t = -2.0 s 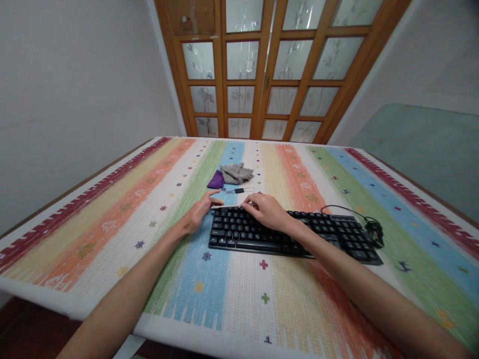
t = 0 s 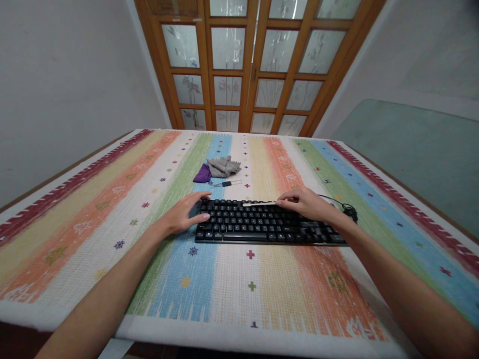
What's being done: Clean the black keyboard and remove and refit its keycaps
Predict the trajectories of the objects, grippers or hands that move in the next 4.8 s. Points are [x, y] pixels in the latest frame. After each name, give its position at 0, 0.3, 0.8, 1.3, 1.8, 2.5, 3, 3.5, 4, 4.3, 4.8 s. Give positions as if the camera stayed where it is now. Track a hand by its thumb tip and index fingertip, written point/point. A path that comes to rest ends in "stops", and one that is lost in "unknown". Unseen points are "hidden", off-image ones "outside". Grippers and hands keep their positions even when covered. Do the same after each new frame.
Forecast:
white toothbrush-style cleaning brush: [261, 203] [274, 204] [293, 204] [314, 206] [328, 205] [238, 207] [217, 208] [214, 207] [217, 209] [225, 210] [241, 210]
left hand: [209, 214]/[211, 195] [206, 207]/[210, 196] [202, 200]/[209, 194] [204, 199]/[209, 193] [203, 197]/[208, 192] [201, 195]/[206, 192] [195, 190]/[205, 195] [197, 193]/[206, 201] [199, 196]/[207, 205] stops
right hand: [275, 202]/[278, 209] [290, 202]/[291, 208] [308, 203]/[306, 208] [330, 202]/[330, 209] [349, 203]/[349, 210] [258, 205]/[260, 212] [231, 205]/[233, 212] [228, 206]/[230, 211] [232, 211]/[234, 214] [240, 211]/[240, 215] [257, 211]/[257, 215]

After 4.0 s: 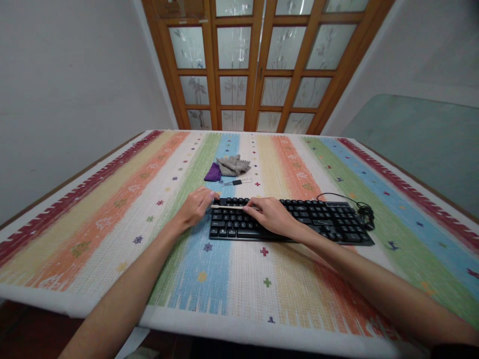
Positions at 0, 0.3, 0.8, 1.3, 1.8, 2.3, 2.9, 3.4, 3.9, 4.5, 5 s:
white toothbrush-style cleaning brush: [229, 206] [237, 207] [253, 207] [275, 208] [296, 209] [318, 209] [341, 210] [357, 210] [378, 212] [359, 183] [238, 205]
left hand: [213, 194]/[220, 203] [214, 194]/[219, 203] [215, 194]/[219, 200] [214, 192]/[218, 198] [213, 192]/[216, 199] [213, 193]/[216, 199] [214, 194]/[216, 199] [213, 194]/[216, 199] [214, 195]/[216, 199] [213, 194]/[216, 198] [207, 192]/[216, 193]
right hand: [245, 208]/[246, 212] [253, 208]/[252, 213] [270, 208]/[269, 213] [291, 207]/[290, 213] [314, 208]/[315, 218] [334, 208]/[335, 215] [360, 207]/[357, 214] [382, 208]/[376, 213] [396, 192]/[402, 211] [386, 186]/[382, 193] [257, 202]/[254, 207]

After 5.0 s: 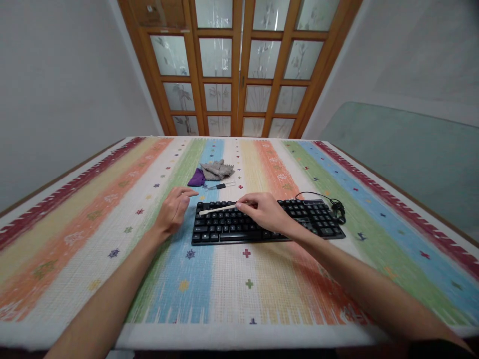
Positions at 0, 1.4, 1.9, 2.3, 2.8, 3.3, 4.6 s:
white toothbrush-style cleaning brush: [219, 209] [216, 217] [228, 217] [238, 217] [250, 217] [264, 216] [309, 213]
left hand: [187, 198]/[199, 198] [195, 207]/[202, 220] [196, 207]/[202, 219] [196, 206]/[201, 219] [197, 206]/[200, 218] [198, 201]/[198, 209] [197, 201]/[195, 208]
right hand: [238, 205]/[235, 211] [233, 216]/[232, 224] [246, 215]/[246, 225] [255, 216]/[257, 227] [267, 216]/[267, 224] [281, 215]/[281, 223] [325, 210]/[326, 216]

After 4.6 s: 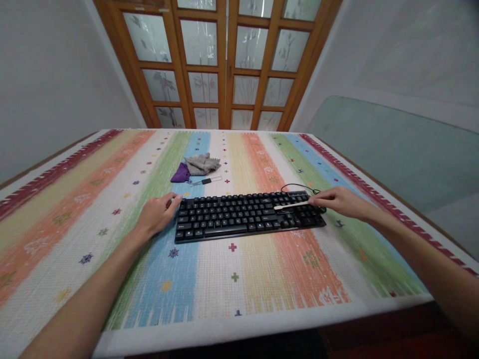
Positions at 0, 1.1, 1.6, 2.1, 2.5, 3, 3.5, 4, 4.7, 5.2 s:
white toothbrush-style cleaning brush: [293, 204] [319, 203] [326, 201] [280, 205] [230, 209] [189, 217] [191, 221] [200, 219] [220, 217] [237, 216]
left hand: [180, 198]/[178, 204] [180, 198]/[179, 205] [179, 198]/[178, 204] [180, 199]/[179, 204] [185, 208]/[182, 204] [183, 209]/[182, 204] [184, 209]/[182, 204] [183, 207]/[182, 204] [180, 202]/[183, 203] [180, 201]/[182, 204]
right hand: [308, 201]/[308, 206] [333, 198]/[334, 206] [346, 199]/[342, 201] unknown

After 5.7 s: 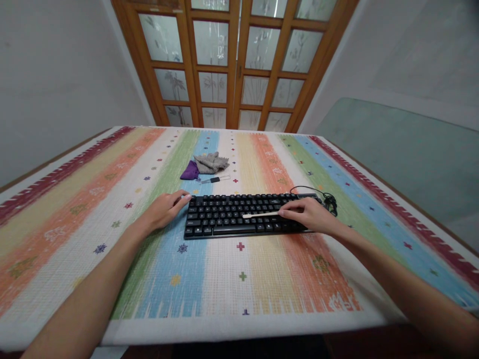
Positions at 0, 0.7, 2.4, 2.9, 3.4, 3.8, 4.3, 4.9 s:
white toothbrush-style cleaning brush: [263, 214] [287, 214] [322, 213] [333, 212] [339, 207] [344, 202] [251, 217] [194, 224]
right hand: [279, 212]/[278, 217] [305, 211]/[302, 217] [342, 211]/[340, 218] [352, 209]/[351, 216] unknown

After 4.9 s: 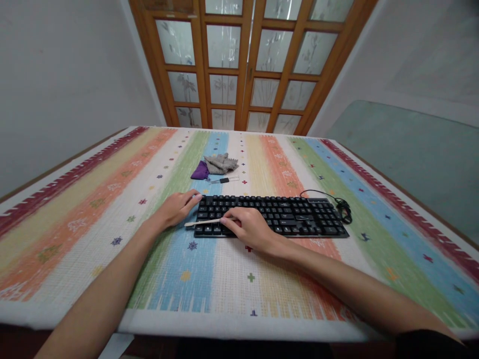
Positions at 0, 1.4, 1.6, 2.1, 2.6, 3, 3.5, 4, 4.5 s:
white toothbrush-style cleaning brush: [204, 222] [238, 224] [247, 224] [267, 225] [278, 224] [290, 225] [307, 225] [322, 224] [327, 225]
right hand: [222, 220]/[222, 223] [257, 223]/[255, 228] [265, 224]/[264, 229] [286, 225]/[285, 233] [299, 226]/[295, 231] [311, 227]/[307, 232] [328, 227]/[323, 229] [345, 225]/[340, 229] [350, 224]/[347, 232]

